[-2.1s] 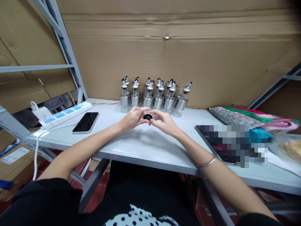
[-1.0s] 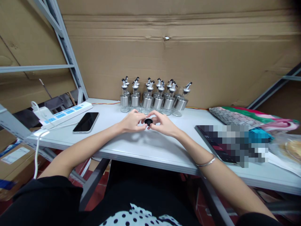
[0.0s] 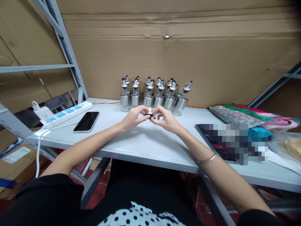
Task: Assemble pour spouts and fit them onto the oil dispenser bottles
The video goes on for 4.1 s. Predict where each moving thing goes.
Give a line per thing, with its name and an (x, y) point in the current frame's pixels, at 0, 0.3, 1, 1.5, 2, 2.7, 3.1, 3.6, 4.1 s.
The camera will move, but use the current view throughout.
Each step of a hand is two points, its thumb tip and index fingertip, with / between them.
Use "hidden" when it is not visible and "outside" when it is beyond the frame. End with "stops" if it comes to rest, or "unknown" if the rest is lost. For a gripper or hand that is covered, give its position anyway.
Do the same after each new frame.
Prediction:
silver pour spout with black stopper: (150, 115) (145, 114) (144, 121) (144, 123) (145, 122) (144, 120) (145, 120) (152, 117) (154, 115)
small black spout lever: (154, 117) (155, 121) (156, 122) (151, 125) (150, 114) stops
left hand: (150, 117)/(149, 114) (150, 116)/(150, 114) (149, 117)/(148, 115) (150, 119)/(148, 117) (150, 118)/(147, 112) (149, 117)/(146, 111) (149, 116)/(146, 112) (150, 113)/(143, 112) (148, 108)/(148, 115)
right hand: (151, 120)/(153, 116) (152, 118)/(150, 118) (158, 125)/(158, 125) (155, 126)/(154, 127) (153, 119)/(154, 119) (151, 118)/(153, 118) (150, 118)/(151, 116) (146, 121)/(149, 111) (151, 115)/(150, 114)

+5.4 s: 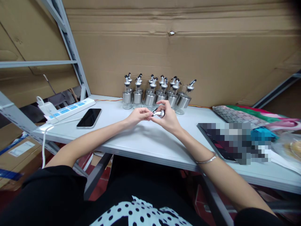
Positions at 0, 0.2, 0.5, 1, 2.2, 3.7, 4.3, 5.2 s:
silver pour spout with black stopper: (159, 114) (159, 115) (157, 118) (158, 118) (195, 88) (186, 113) (177, 101) (171, 110)
small black spout lever: (155, 110) (154, 112) (154, 117) (154, 118) hidden hidden (185, 92) hidden
steel-sleeved glass oil bottle: (181, 97) (181, 97) (181, 97) (181, 97) (188, 99) (171, 124) (169, 128) (168, 132)
left hand: (154, 113)/(150, 116) (154, 116)/(149, 118) (154, 119)/(149, 121) (156, 118)/(151, 121) (152, 130)/(156, 131) (176, 165)/(209, 144) (185, 117)/(177, 107) (183, 121)/(175, 117)
right hand: (149, 117)/(157, 105) (150, 119)/(155, 108) (150, 122)/(155, 115) (149, 121)/(158, 116) (191, 90)/(187, 86) (172, 111)/(174, 116) (168, 90)/(179, 94) (175, 103)/(167, 102)

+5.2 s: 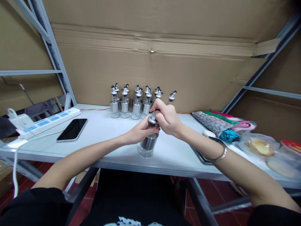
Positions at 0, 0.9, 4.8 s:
silver pour spout with black stopper: (153, 119) (172, 99) (171, 94)
steel-sleeved glass oil bottle: (149, 140) (166, 115) (166, 107)
left hand: (163, 128)/(158, 125) (119, 112)/(108, 98) unknown
right hand: (156, 112)/(149, 112) (167, 108)/(171, 106) unknown

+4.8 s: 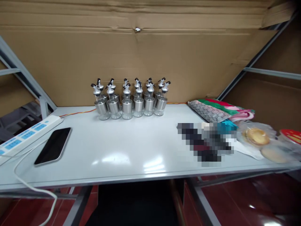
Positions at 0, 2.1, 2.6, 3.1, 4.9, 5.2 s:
steel-sleeved glass oil bottle: (103, 108) (103, 108) (103, 108) (106, 117) (131, 128) (131, 129)
silver pour spout with black stopper: (96, 91) (96, 91) (96, 91) (99, 99) (133, 109) (134, 109)
small black spout lever: (93, 85) (93, 85) (93, 85) (96, 94) (133, 102) (133, 103)

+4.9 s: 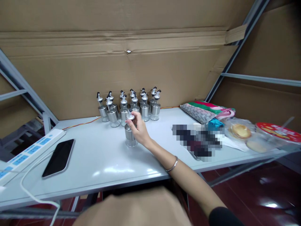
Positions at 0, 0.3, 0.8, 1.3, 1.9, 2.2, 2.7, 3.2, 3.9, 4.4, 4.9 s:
steel-sleeved glass oil bottle: (131, 134) (131, 135) (131, 135) (131, 136) (132, 137) (135, 138) (135, 137) (118, 128) (104, 119) stops
silver pour spout with black stopper: (131, 117) (131, 116) (130, 116) (130, 116) (131, 116) (133, 116) (138, 112) (147, 110) (143, 111) (140, 113) (134, 115)
right hand: (128, 121)/(130, 114) (128, 120)/(129, 114) (129, 119)/(127, 117) (128, 118)/(126, 118) (129, 117)/(128, 116) (132, 117)/(131, 115) (142, 110)/(140, 117) (149, 108)/(147, 113) (146, 110)/(143, 114) (139, 112)/(140, 115) (131, 118)/(136, 116)

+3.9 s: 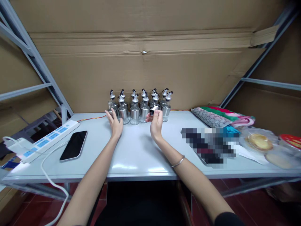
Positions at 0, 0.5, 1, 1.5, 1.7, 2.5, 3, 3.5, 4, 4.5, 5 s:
silver pour spout with black stopper: (154, 110) (150, 112) (145, 114) (140, 119) (139, 123) (136, 126) (135, 123) (137, 124) stops
small black spout lever: hidden hidden hidden (144, 116) hidden hidden hidden (146, 122) (148, 128) stops
left hand: (121, 119)/(112, 108) (127, 122)/(126, 110) (140, 124)/(139, 111) (139, 122)/(139, 120) (140, 124)/(139, 122) (138, 125)/(138, 126) (137, 123)/(136, 123) (138, 125)/(137, 124) stops
right hand: (157, 110)/(154, 113) (150, 111)/(150, 114) (142, 116)/(146, 114) (138, 119)/(140, 118) (139, 118)/(139, 121) (137, 122)/(138, 125) (146, 115)/(144, 120) (149, 120)/(147, 123) (151, 124)/(149, 125) (154, 125)/(150, 126) (151, 125)/(149, 127)

